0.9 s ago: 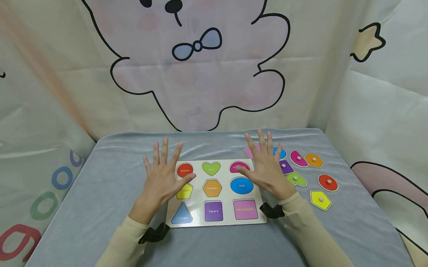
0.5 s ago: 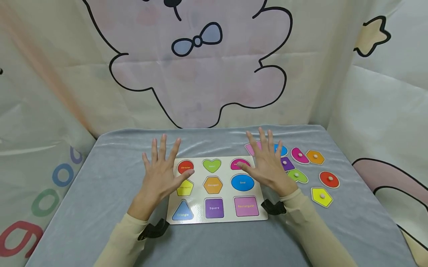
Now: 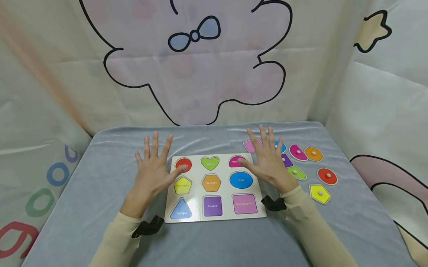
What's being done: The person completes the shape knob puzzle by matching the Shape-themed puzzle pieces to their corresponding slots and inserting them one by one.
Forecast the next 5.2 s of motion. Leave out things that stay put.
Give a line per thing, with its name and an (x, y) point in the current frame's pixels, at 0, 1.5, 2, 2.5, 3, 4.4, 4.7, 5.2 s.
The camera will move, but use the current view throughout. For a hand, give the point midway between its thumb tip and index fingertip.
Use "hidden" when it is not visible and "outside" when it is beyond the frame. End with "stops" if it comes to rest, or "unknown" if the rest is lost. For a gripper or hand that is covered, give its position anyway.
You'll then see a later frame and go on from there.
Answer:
red circle puzzle piece: (327, 176) (327, 176) (327, 176) (327, 176) (327, 176) (327, 177) (328, 175) (314, 169)

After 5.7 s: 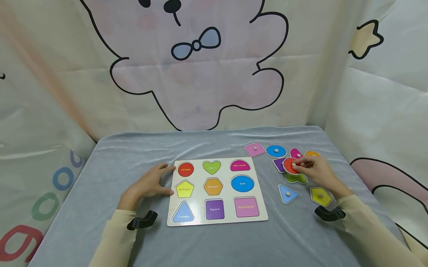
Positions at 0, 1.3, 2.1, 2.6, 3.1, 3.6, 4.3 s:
red circle puzzle piece: (292, 166) (252, 163) (232, 165) (220, 168) (208, 168) (195, 169) (184, 169)
right hand: (298, 167) (256, 164) (237, 166) (224, 169) (211, 168) (198, 169) (188, 169)

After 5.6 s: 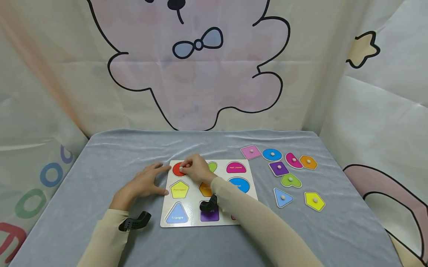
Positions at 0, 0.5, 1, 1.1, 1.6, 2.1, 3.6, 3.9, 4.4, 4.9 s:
right hand: (182, 170) (182, 170) (186, 167) (188, 166) (205, 168) (227, 172) (286, 173) (293, 175) (296, 178) (296, 178)

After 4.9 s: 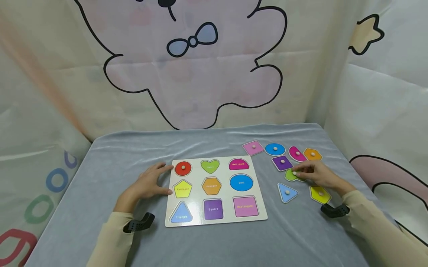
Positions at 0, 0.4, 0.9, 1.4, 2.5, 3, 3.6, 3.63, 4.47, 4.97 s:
green heart puzzle piece: (294, 176) (294, 176) (294, 175) (292, 173) (278, 166) (268, 165) (253, 164) (252, 164) (235, 165) (227, 165)
right hand: (300, 173) (299, 174) (299, 175) (297, 173) (283, 166) (274, 166) (259, 164) (258, 164) (241, 165) (233, 166)

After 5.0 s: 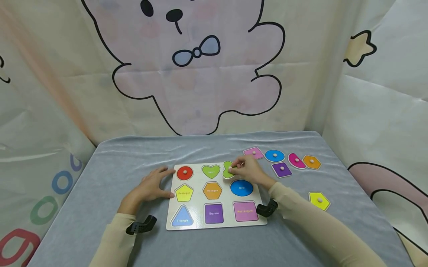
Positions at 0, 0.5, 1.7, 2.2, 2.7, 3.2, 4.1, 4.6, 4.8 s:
green heart puzzle piece: (228, 170) (219, 169) (211, 171) stops
right hand: (233, 170) (224, 169) (216, 172) (215, 172) (215, 172) (215, 170) (228, 163) (239, 158) (246, 156)

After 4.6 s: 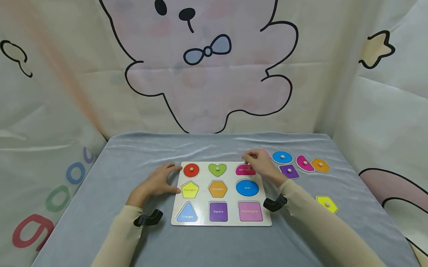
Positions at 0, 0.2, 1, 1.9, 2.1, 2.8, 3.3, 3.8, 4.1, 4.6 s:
right hand: (246, 158) (254, 157) (283, 155) (301, 156) (301, 156) (308, 160) stops

